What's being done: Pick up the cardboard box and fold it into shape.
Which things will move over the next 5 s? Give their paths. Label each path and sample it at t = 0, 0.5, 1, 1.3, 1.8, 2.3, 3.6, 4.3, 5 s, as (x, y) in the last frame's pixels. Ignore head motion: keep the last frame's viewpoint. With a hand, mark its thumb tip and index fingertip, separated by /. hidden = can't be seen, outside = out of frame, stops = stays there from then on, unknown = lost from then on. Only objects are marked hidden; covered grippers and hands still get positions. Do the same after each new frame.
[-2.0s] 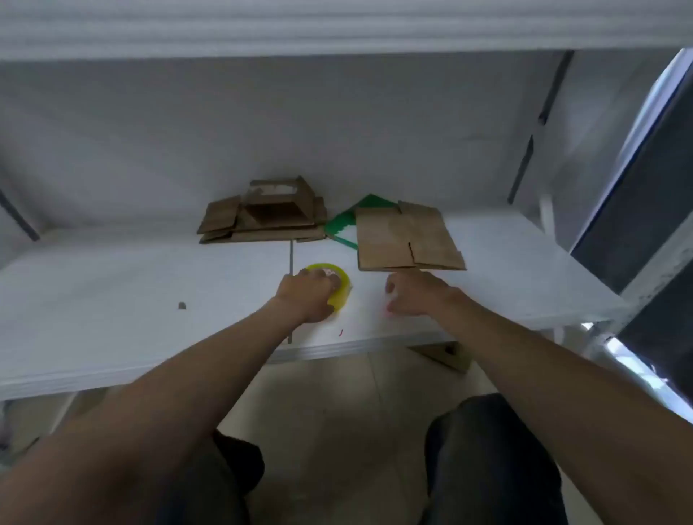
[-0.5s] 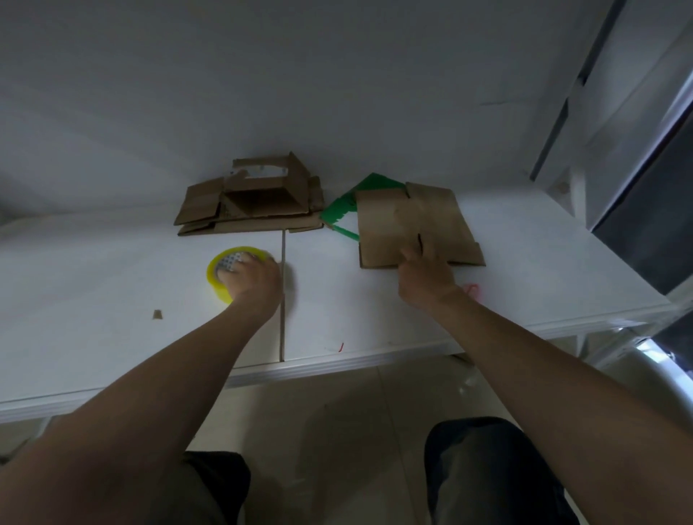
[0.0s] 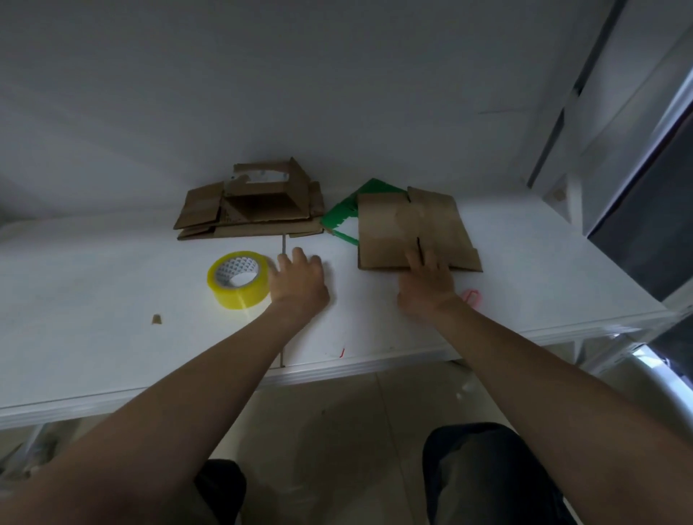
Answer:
brown cardboard box: (417, 231) (406, 201) (361, 216) (325, 244) (323, 249) (320, 241) (332, 264) (336, 271) (350, 275)
left hand: (315, 285)/(308, 266) (356, 255)/(342, 234) (301, 201)/(309, 175) (258, 171)/(281, 157) (286, 211)/(287, 193) (300, 186)/(304, 190) (282, 181)/(298, 201) (320, 236)/(295, 219) (311, 240)/(304, 228)
right hand: (404, 292)/(406, 281) (417, 239)/(413, 205) (397, 174)/(390, 159) (380, 152)/(364, 131) (370, 174)/(359, 171) (376, 188)/(374, 160) (354, 253)/(351, 180) (330, 264)/(344, 190) (352, 272)/(388, 190)

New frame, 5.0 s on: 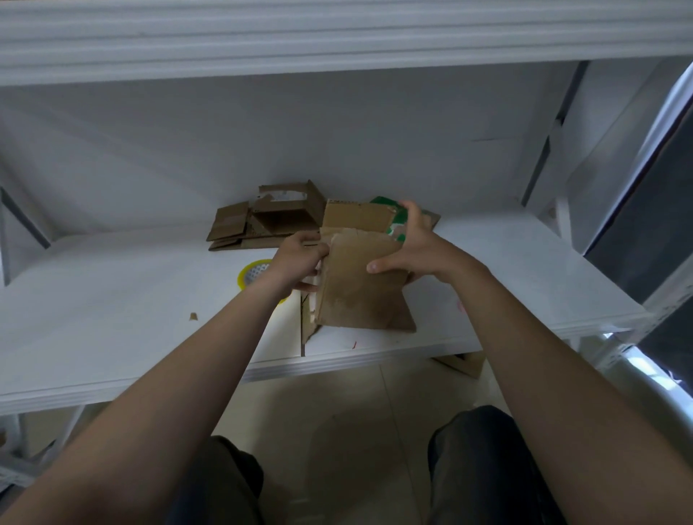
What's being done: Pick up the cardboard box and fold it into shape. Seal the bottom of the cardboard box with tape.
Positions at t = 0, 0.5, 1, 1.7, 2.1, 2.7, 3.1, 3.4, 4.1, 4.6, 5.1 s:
brown cardboard box: (363, 271) (367, 284) (380, 294) (368, 300) (352, 300) stops
yellow tape roll: (263, 280) (263, 280) (263, 280) (263, 280) (265, 283) (274, 270) (335, 213) (343, 238) (366, 240) stops
left hand: (330, 245)/(324, 236) (339, 254)/(334, 247) (356, 274)/(346, 271) (321, 297)/(325, 302) (285, 292)/(267, 282) (279, 275)/(272, 277) (327, 195)/(327, 206) (324, 221)/(335, 233) (324, 239)/(339, 253) (334, 248)/(337, 259) (327, 252)/(330, 262)
right hand: (364, 269)/(393, 204) (382, 255)/(379, 234) (386, 268)/(383, 249) (376, 279)/(374, 260) (359, 277)/(357, 258) (358, 278)/(357, 261) (354, 282)/(363, 219) (351, 280)/(364, 237) (379, 241)/(386, 230) (383, 237)/(388, 220) (383, 239)/(387, 228)

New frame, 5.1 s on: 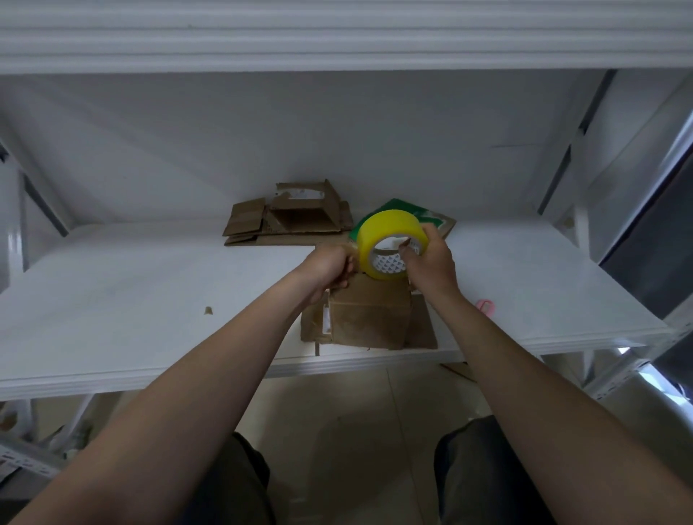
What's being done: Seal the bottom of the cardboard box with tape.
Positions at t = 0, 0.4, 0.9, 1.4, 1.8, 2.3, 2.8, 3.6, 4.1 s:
yellow tape roll: (392, 244) (381, 245) (376, 247) (371, 249) (372, 248) (372, 247) (417, 246) (449, 262) (440, 278)
left hand: (348, 252)/(352, 262) (309, 251)/(316, 261) (305, 272)/(312, 282) (317, 283)/(329, 295) (317, 284)/(316, 277) (364, 283)/(349, 251) (369, 285)/(356, 247) (385, 288)/(361, 253) (379, 295)/(352, 273)
right hand: (404, 241)/(409, 231) (399, 245)/(403, 226) (398, 243)/(399, 226) (395, 246)/(395, 226) (393, 244)/(394, 219) (392, 242)/(390, 215) (426, 256)/(433, 237) (476, 263)/(466, 237) (457, 278)/(461, 261)

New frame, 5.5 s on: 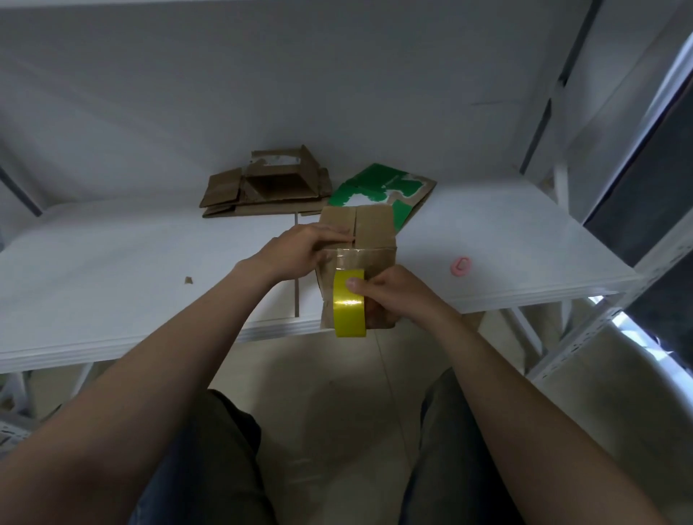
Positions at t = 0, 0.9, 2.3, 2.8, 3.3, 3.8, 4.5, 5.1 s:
small pink cutter: (461, 265) (461, 265) hidden (429, 276) (428, 216) (408, 205) (406, 207) (385, 197)
left hand: (324, 252)/(351, 236) (355, 272)/(357, 287) (356, 263)/(355, 271) (354, 261)/(351, 271) (356, 265)/(359, 281) (355, 264)/(353, 278) (357, 267)/(357, 279) (359, 269)/(357, 279)
right hand: (347, 279)/(359, 306) (345, 256)/(345, 224) (449, 274)/(443, 256) (431, 281)/(425, 269) (430, 217)/(427, 213) (415, 203)/(404, 205) (411, 201)/(399, 199) (384, 200)/(378, 195)

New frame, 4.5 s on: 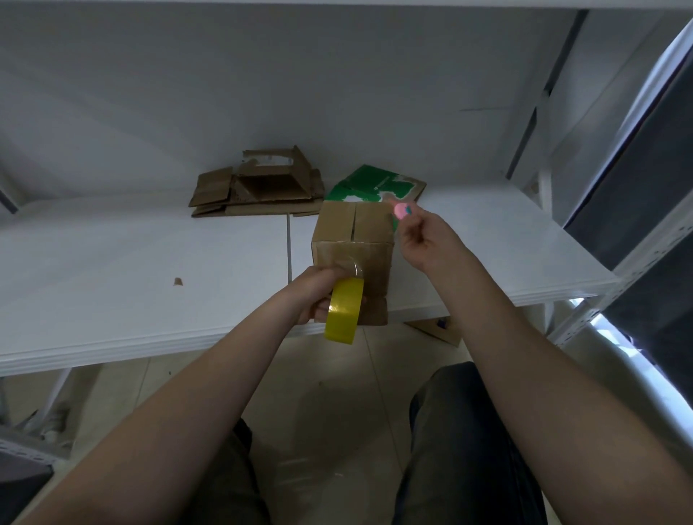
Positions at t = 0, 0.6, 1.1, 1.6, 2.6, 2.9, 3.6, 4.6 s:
yellow tape roll: (344, 310) (344, 311) (342, 315) (349, 320) (323, 324) (284, 252) (301, 256) (293, 244)
small pink cutter: (403, 211) (383, 201) (352, 243) (353, 265) (371, 273) (372, 275) (401, 281) (405, 283)
left hand: (353, 270)/(352, 281) (355, 272)/(352, 282) (356, 278)/(354, 283) (358, 278)/(359, 288) (325, 285)/(319, 292) (306, 221)/(271, 224) (332, 231)/(295, 222) (315, 221)/(286, 211)
right hand: (407, 205)/(395, 203) (381, 203)/(374, 199) (346, 247)/(350, 246) (344, 265)/(358, 264) (371, 280)/(386, 279) (368, 279)/(384, 282) (394, 281)/(411, 288) (356, 253)/(359, 211)

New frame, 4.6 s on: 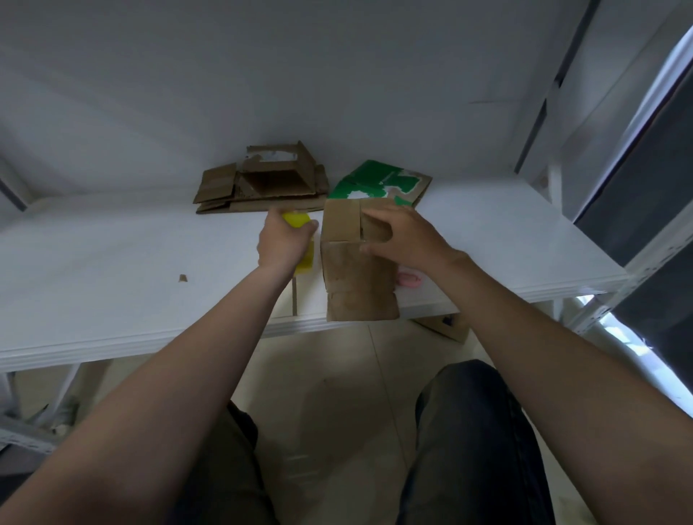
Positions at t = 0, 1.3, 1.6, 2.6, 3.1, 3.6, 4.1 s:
yellow tape roll: (297, 240) (388, 261) (396, 249) (432, 235) (420, 231) stops
left hand: (319, 217)/(289, 206) (363, 212)/(362, 205) (354, 192)/(349, 198) (314, 236)/(320, 237) (317, 230)/(330, 236) (320, 224)/(307, 220) (401, 212)/(328, 193)
right hand: (360, 249)/(363, 207) (376, 237)/(374, 251) (384, 238)/(393, 253) (411, 222)/(443, 234) (403, 219)/(426, 229) (408, 209)/(433, 229) (407, 208)/(431, 231)

